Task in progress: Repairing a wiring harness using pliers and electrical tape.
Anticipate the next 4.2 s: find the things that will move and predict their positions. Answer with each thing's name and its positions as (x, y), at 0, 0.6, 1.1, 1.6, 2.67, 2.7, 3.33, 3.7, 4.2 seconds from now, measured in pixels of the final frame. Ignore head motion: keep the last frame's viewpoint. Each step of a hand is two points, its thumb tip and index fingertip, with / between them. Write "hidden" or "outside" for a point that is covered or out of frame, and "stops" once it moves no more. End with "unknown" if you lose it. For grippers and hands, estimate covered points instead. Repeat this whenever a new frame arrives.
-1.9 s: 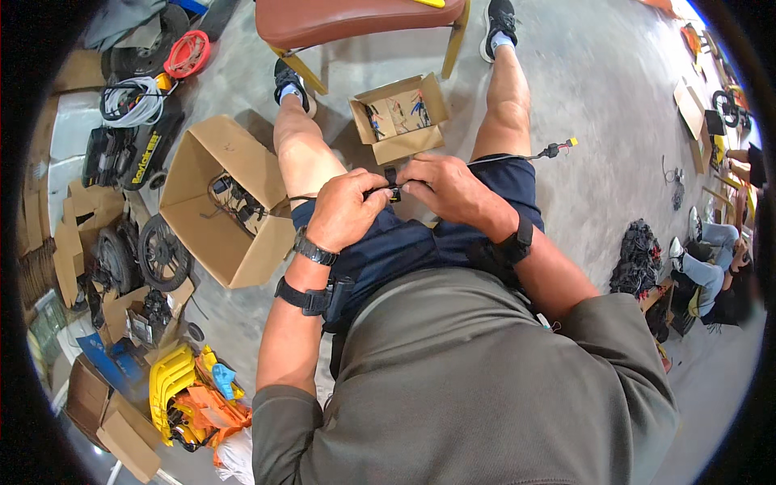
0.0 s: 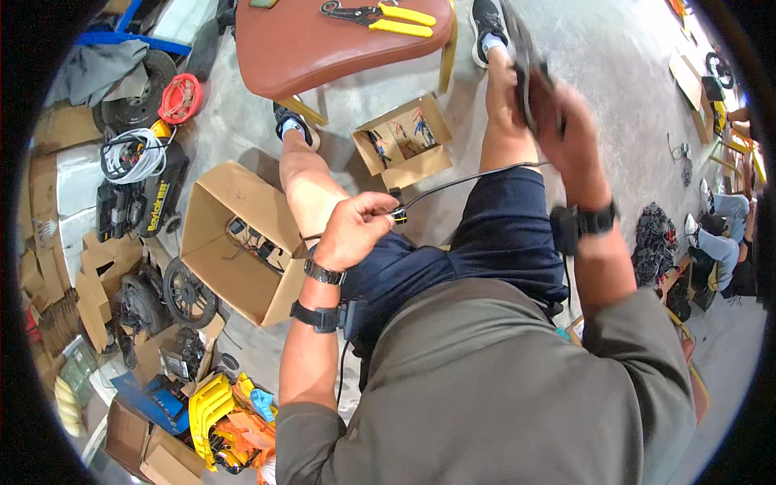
long-nose pliers with dark handles: (526, 70) (438, 246) (434, 249) stops
black electrical tape roll: (399, 213) (392, 196) (393, 202) (393, 203) (396, 199) (396, 198) (398, 202) stops
right hand: (551, 89)/(517, 73) (459, 275)/(453, 265) (451, 280)/(452, 277) (451, 280)/(451, 274) (452, 275)/(450, 271) (452, 275)/(450, 272) (449, 273)/(451, 269) stops

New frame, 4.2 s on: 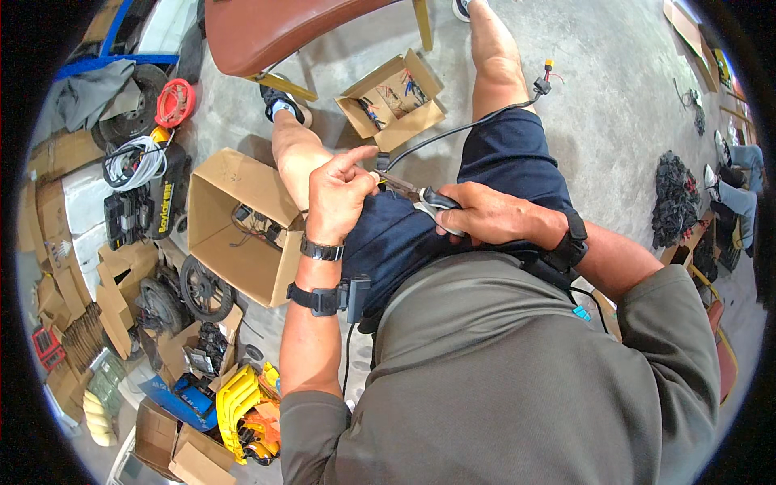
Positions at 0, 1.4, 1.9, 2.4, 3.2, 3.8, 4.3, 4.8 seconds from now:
black wiring harness with yellow connector: (396, 159) (401, 161) (398, 148) (386, 151) (382, 180) (386, 172) (385, 172) (374, 177)
long-nose pliers with dark handles: (423, 196) outside outside hidden hidden hidden hidden hidden
black electrical tape roll: (383, 160) (386, 162) (380, 152) (372, 146) (378, 169) (365, 154) (383, 182) hidden
left hand: (375, 176)/(375, 149) (382, 177)/(381, 155) (360, 166)/(372, 150) (357, 178)/(355, 149) (363, 199)/(357, 167) (360, 189)/(357, 166) (353, 183)/(353, 161) (359, 192)/(357, 159)
right hand: (439, 221)/(446, 224) (406, 25)/(407, 25) outside (402, 158)/(381, 135) (369, 166)/(369, 149) (366, 156)/(357, 136) (388, 156)/(379, 137) (390, 183)/(388, 177)

